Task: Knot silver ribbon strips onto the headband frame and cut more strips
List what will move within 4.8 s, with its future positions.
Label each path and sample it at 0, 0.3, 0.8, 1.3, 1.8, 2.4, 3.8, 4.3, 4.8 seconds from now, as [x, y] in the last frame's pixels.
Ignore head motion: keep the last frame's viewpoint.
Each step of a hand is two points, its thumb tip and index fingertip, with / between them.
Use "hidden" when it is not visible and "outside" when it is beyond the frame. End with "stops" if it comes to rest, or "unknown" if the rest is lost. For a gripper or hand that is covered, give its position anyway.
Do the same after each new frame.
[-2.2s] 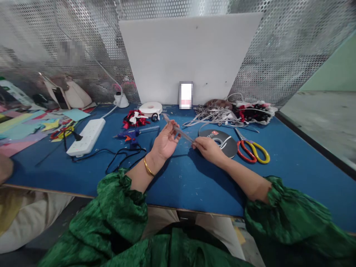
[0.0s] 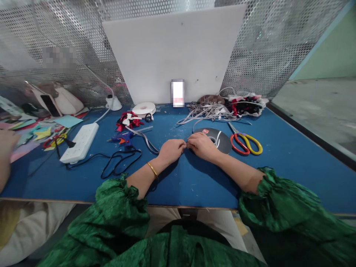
silver ribbon strip: [156, 151] [153, 151] [152, 152] [149, 152] [148, 152] [147, 149] [148, 149] [151, 151] [152, 153]
black ribbon spool: [214, 141] [210, 142] [210, 132] stops
red and yellow scissors: [242, 139] [242, 139] [240, 139] [244, 125] [203, 140] [223, 130] [211, 151] stops
left hand: [185, 146]/[186, 151] [182, 146]/[183, 151] [184, 145]/[184, 148] [181, 142]/[182, 145] [181, 142]/[180, 146] [183, 138]/[183, 141] [179, 134]/[179, 136] [183, 135]/[183, 138] [185, 136]/[185, 138]
right hand: [187, 145]/[188, 149] [213, 132]/[214, 130] [239, 143]/[244, 136] [238, 130]/[244, 116] [198, 149]/[203, 130] [210, 133]/[212, 123] [202, 150]/[201, 156] [199, 151]/[201, 157] [197, 151]/[201, 156]

